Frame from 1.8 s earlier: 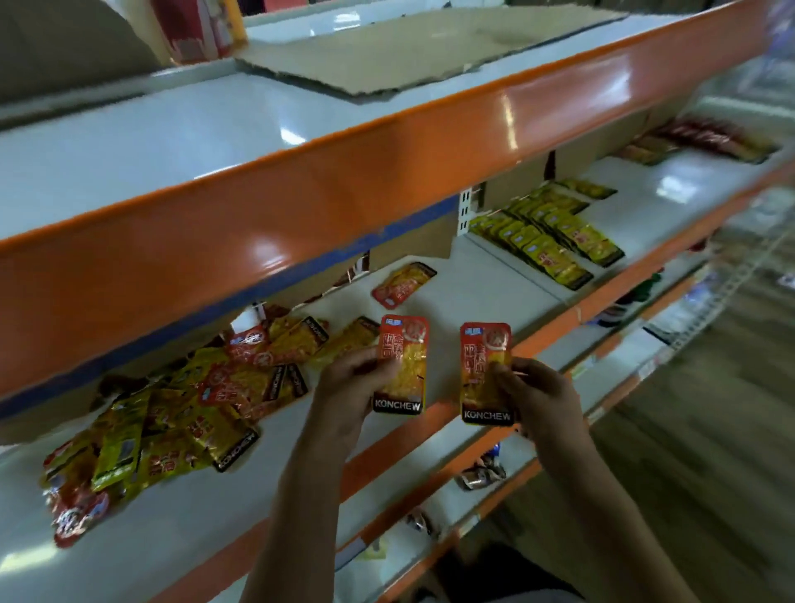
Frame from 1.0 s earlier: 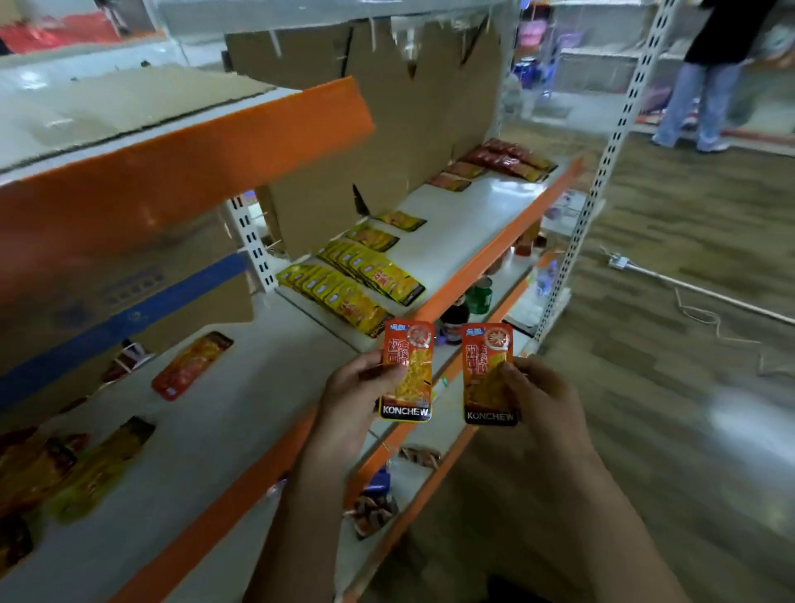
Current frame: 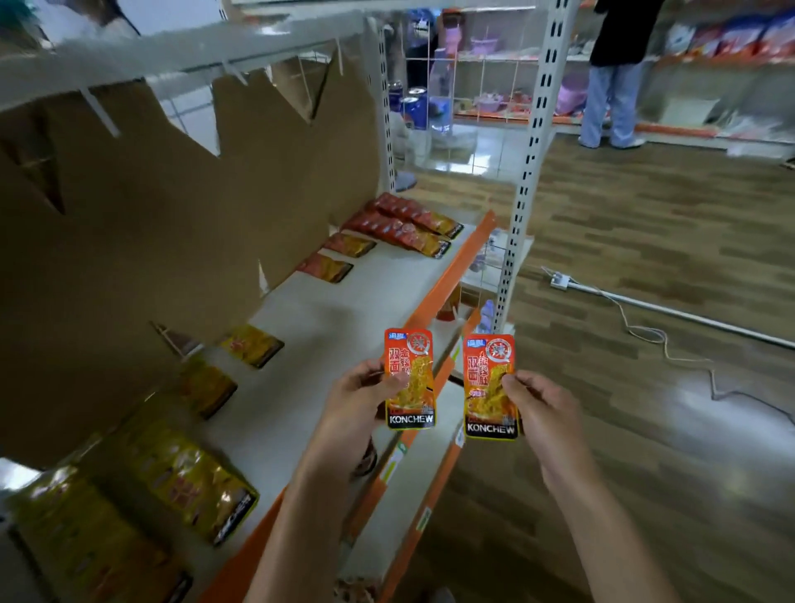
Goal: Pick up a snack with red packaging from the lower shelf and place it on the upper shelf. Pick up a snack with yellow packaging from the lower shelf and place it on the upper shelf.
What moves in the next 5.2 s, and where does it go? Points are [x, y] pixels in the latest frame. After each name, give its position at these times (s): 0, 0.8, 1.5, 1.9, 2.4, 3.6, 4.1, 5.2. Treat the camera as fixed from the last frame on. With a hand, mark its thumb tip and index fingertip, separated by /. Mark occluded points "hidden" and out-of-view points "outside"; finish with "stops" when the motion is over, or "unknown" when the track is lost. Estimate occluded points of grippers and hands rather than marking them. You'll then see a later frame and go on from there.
red KONCHEW snack packet: [410, 378] [374, 262] [339, 257] [326, 247] [331, 243] [334, 251] [333, 253] [336, 247]
red KONCHEW snack packet: [491, 385] [420, 238] [369, 232] [355, 226] [353, 229] [352, 232] [352, 232] [351, 221]
left hand: [408, 381]/[400, 370] [362, 268]/[359, 269] [325, 275]/[327, 268] [312, 265]/[314, 258] [318, 259]/[321, 254] [337, 264]/[317, 267] [333, 267]/[314, 268] [326, 267]/[302, 277]
right hand: [505, 375]/[500, 373] [422, 233]/[425, 229] [373, 220]/[367, 223] [362, 213]/[358, 223] [358, 219]/[359, 228] [360, 241]/[356, 233] [361, 243]/[361, 239] [345, 247]/[335, 234]

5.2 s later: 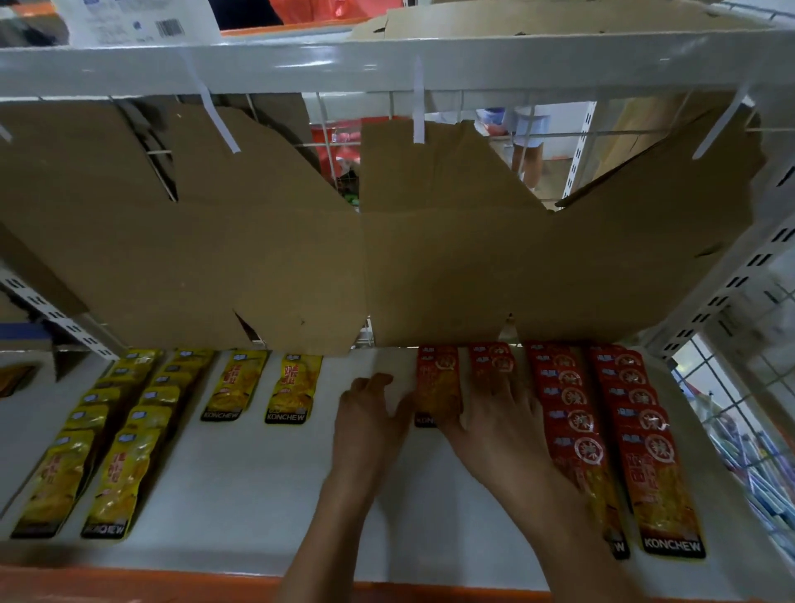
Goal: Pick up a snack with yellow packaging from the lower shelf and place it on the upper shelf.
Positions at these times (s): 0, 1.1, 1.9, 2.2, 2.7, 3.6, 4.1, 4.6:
left hand: [411, 394]/[390, 374] outside outside outside outside outside unknown
right hand: [436, 405]/[465, 366] outside/[13, 586] outside outside outside outside outside outside

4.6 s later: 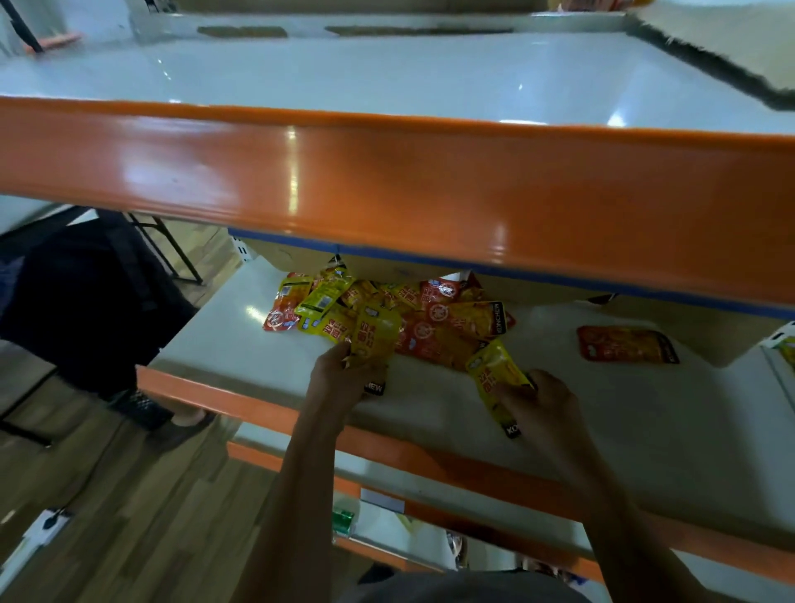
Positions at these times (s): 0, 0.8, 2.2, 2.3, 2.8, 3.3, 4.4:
yellow KONCHEW snack packet: [374, 344] [518, 380] outside outside outside outside outside
yellow KONCHEW snack packet: [502, 387] [611, 439] outside outside outside outside outside
left hand: [380, 365]/[375, 356] [512, 392]/[513, 382] outside outside outside outside outside
right hand: [498, 385]/[508, 392] [629, 443]/[624, 441] outside outside outside outside outside

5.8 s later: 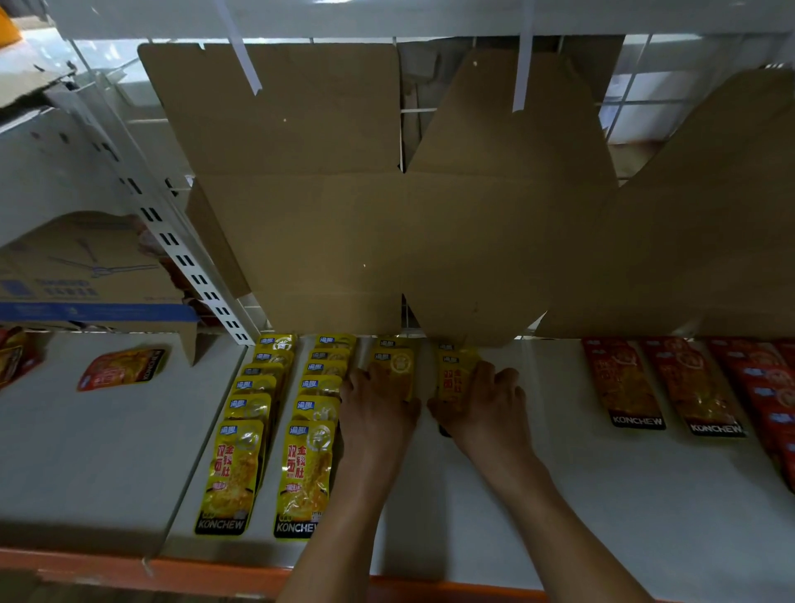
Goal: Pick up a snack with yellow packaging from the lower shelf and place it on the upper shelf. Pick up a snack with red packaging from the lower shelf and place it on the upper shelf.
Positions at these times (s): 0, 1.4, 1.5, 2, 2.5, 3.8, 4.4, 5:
left hand: [414, 391]/[378, 372] [405, 391]/[382, 376] [411, 392]/[380, 371] [397, 461]/[344, 423] [248, 534]/[198, 506] outside outside outside
right hand: [431, 405]/[479, 377] [434, 409]/[472, 371] [432, 414]/[468, 372] [405, 481]/[432, 408] [263, 565]/[299, 459] outside outside outside

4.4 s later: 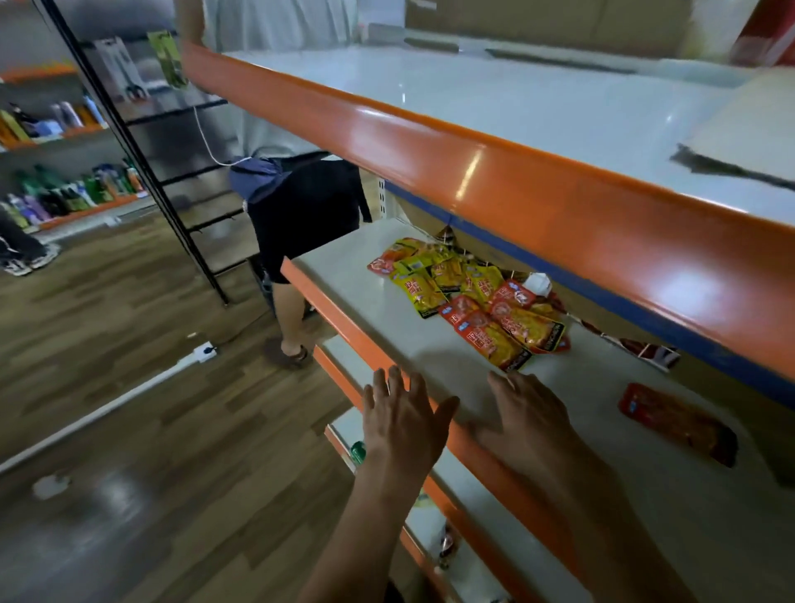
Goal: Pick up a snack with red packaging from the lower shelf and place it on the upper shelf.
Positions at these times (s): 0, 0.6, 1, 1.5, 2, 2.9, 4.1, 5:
red KONCHEW snack packet: [470, 318] [470, 318] [470, 318] [486, 319] [476, 321] [580, 502] outside hidden
red KONCHEW snack packet: [492, 341] [492, 341] [480, 343] [493, 369] [516, 385] outside hidden hidden
left hand: [453, 396]/[415, 368] [436, 322]/[424, 307] [458, 306]/[440, 295] [474, 323]/[457, 293] [470, 304]/[468, 303] [572, 485]/[587, 476] unknown
right hand: [464, 414]/[489, 363] [449, 346]/[489, 318] [460, 366]/[485, 339] [485, 376]/[517, 355] [516, 372]/[509, 382] outside unknown

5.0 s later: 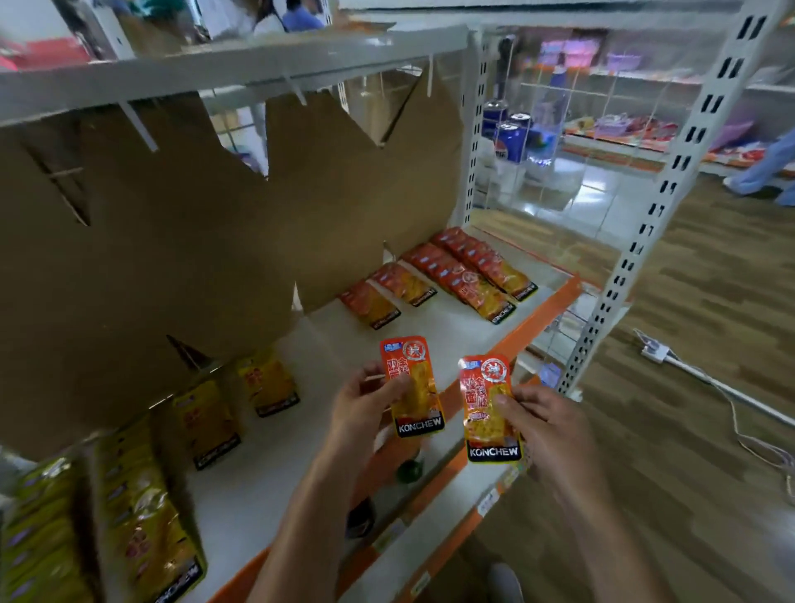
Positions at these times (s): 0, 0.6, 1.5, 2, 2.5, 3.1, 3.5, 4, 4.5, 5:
red KONCHEW snack packet: [412, 385] [425, 338] [378, 309] stops
red KONCHEW snack packet: [489, 408] [484, 324] [422, 284] [414, 283] [414, 289] [407, 285] stops
left hand: [408, 380]/[398, 371] [408, 336]/[405, 334] [360, 305]/[359, 306] [361, 302]/[363, 303] [359, 303]/[357, 303] [372, 293]/[349, 306] [386, 288]/[355, 305] [392, 284]/[357, 305] [376, 289]/[350, 307] [381, 315]/[338, 346]
right hand: [496, 397]/[500, 396] [492, 303]/[489, 307] [424, 261]/[423, 269] [420, 262]/[420, 271] [418, 266]/[425, 276] [398, 286]/[413, 264] [395, 293]/[416, 270] [395, 293]/[415, 272] [394, 283]/[399, 264] [404, 325]/[385, 298]

